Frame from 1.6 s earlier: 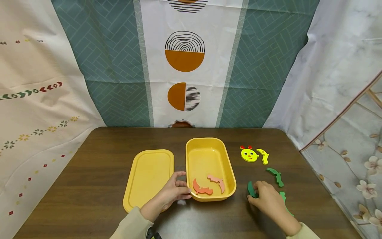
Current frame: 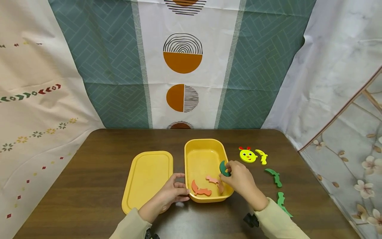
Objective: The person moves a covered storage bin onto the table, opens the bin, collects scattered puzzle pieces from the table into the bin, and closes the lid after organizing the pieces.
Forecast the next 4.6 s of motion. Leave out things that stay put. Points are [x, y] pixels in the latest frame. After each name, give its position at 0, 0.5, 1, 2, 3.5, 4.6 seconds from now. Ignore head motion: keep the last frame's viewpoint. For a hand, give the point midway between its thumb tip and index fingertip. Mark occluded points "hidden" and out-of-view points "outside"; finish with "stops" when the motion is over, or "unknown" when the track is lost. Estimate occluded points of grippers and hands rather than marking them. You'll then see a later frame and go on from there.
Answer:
dark teal curved puzzle piece: [224, 170] [213, 170] [203, 172] [200, 178] [202, 180] [202, 180]
right hand: [221, 174] [210, 174] [202, 176] [200, 175] [224, 162] [261, 165]

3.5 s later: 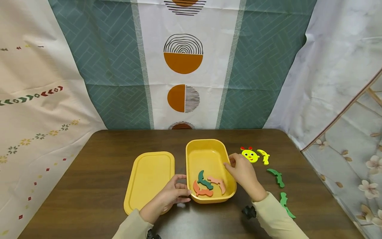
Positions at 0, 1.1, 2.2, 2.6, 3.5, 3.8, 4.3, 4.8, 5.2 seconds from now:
dark green curved puzzle piece: [278, 176] hidden [276, 174] [275, 174] [274, 174] [275, 175] [275, 175] [271, 172] [265, 168]
right hand: [225, 162] [263, 165] [279, 180] [279, 182] [278, 179] [278, 179] [278, 180] [274, 176] [267, 173]

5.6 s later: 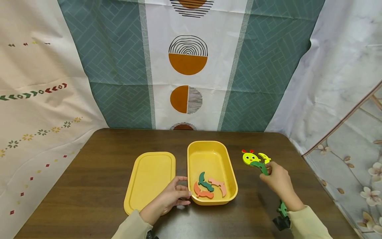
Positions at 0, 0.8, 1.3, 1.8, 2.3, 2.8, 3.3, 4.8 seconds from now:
dark green curved puzzle piece: [261, 166] [242, 162] [230, 160] [221, 162] [215, 164] [212, 165] [212, 170] [212, 170]
right hand: [263, 172] [244, 167] [231, 166] [222, 167] [216, 168] [213, 169] [212, 169] [223, 164]

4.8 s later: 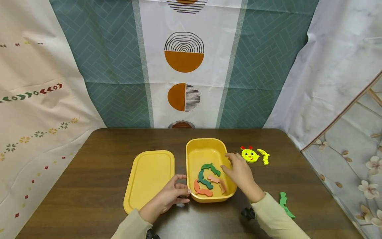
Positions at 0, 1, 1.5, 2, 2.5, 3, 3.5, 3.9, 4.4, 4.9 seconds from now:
light green curved puzzle piece: [284, 204] [284, 204] [284, 204] [284, 204] [284, 204] [284, 200] [283, 199] [281, 197] [278, 193] [269, 188]
right hand: [222, 162] [245, 174] [260, 183] [271, 192] [277, 198] [280, 202] [280, 204] [279, 200] [277, 196] [270, 191]

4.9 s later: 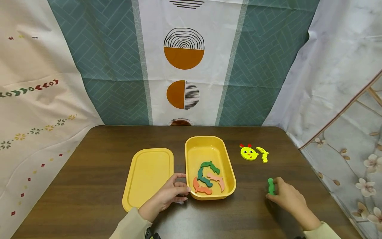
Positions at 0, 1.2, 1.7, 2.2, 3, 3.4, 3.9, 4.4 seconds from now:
light green curved puzzle piece: [272, 188] [256, 175] [250, 170] [238, 166] [224, 162] [214, 164] [206, 163] [198, 163]
right hand: [269, 189] [254, 176] [246, 171] [235, 167] [220, 165] [211, 166] [205, 167] [196, 165]

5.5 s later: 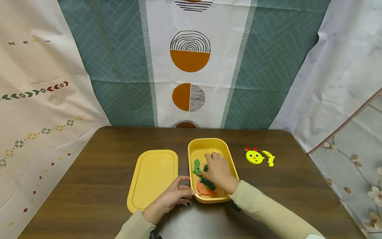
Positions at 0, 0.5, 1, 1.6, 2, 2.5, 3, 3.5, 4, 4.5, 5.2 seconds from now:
right hand: [202, 165] [210, 162] [218, 158] [228, 158] [231, 154] [235, 151] [241, 150] [246, 152] [247, 155] stops

